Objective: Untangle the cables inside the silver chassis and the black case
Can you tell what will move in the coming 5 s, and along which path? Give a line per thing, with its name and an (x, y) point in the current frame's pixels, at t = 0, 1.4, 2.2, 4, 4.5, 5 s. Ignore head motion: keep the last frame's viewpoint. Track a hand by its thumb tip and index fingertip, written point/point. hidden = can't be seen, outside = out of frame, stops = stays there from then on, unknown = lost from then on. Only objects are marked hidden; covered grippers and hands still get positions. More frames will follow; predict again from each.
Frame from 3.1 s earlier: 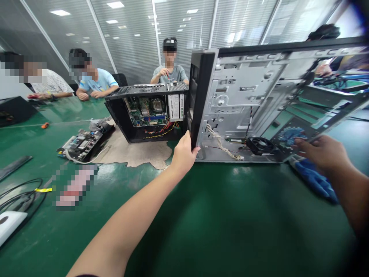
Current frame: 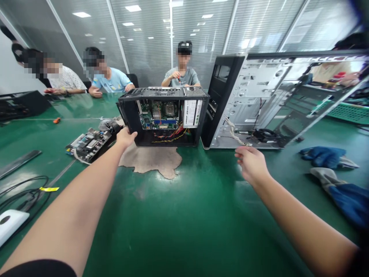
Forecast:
black computer case with motherboard: (164, 117) (164, 125) (157, 160) (204, 170) (205, 172) (204, 169)
left hand: (136, 134)/(133, 134) (131, 146)/(130, 134) (94, 202)/(82, 209) unknown
right hand: (235, 152)/(237, 149) (213, 181)/(215, 181) (210, 184)/(221, 167) (258, 222)/(263, 211) (258, 220)/(263, 213) (257, 216)/(261, 209)

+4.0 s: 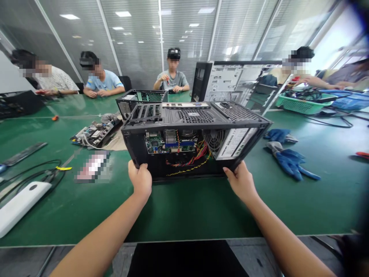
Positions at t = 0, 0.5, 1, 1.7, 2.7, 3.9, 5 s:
black computer case with motherboard: (191, 142) (192, 142) (192, 140) (192, 138) (191, 132) stops
right hand: (226, 168)/(230, 163) (227, 168)/(230, 165) (226, 165)/(229, 162) (224, 164)/(227, 162) (221, 162)/(240, 148) (178, 165)/(176, 166) (186, 161)/(183, 168)

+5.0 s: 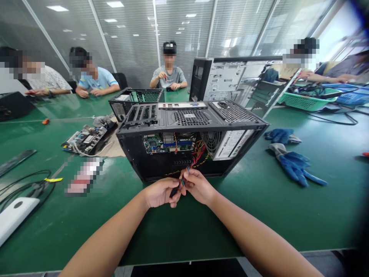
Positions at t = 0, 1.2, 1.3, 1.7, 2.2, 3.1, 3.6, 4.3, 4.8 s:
left hand: (179, 184)/(184, 194) (179, 184)/(177, 189) (179, 183)/(178, 190) (176, 175)/(178, 189) (180, 183)/(177, 185) (180, 181)/(180, 188) (180, 184)/(179, 186) (177, 176)/(178, 185) (175, 181)/(177, 190)

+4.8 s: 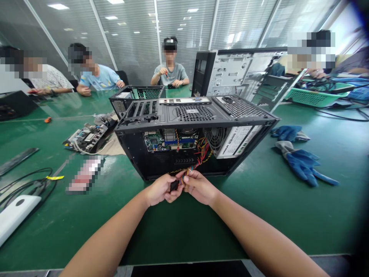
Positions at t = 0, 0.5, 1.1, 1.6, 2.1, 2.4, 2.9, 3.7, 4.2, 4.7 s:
left hand: (177, 179)/(179, 189) (182, 177)/(180, 184) (180, 180)/(185, 184) (184, 183)/(182, 184) (184, 184)/(180, 183) (183, 184)/(180, 184) (187, 187)/(179, 183) (184, 184)/(179, 183) (183, 179)/(178, 186) (183, 183)/(179, 181)
right hand: (184, 178)/(179, 177) (182, 172)/(183, 179) (180, 174)/(181, 180) (181, 172)/(184, 179) (181, 172)/(182, 179) (181, 172)/(185, 178) (182, 172)/(188, 179) (182, 171)/(184, 177) stops

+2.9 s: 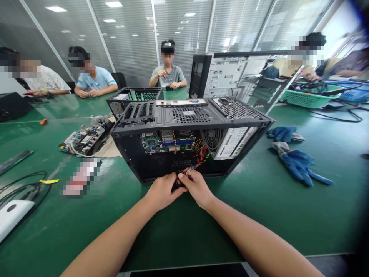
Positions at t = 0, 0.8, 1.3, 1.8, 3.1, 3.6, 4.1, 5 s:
left hand: (185, 189)/(177, 185) (182, 186)/(176, 185) (180, 181)/(176, 188) (181, 185)/(177, 183) (179, 181)/(176, 186) (182, 185)/(179, 180) (182, 184)/(179, 180) (178, 184)/(179, 182)

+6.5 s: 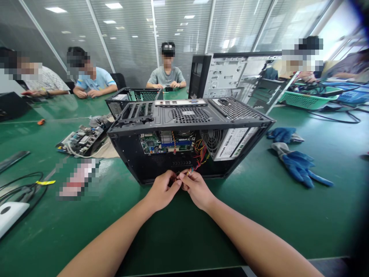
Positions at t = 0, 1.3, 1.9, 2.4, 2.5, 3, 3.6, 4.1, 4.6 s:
left hand: (180, 181)/(177, 182) (176, 179)/(173, 181) (171, 173)/(172, 178) (172, 176)/(172, 179) (172, 171)/(172, 180) (181, 192)/(183, 180) (179, 184)/(178, 182) (176, 174)/(176, 181) (179, 183)/(176, 177)

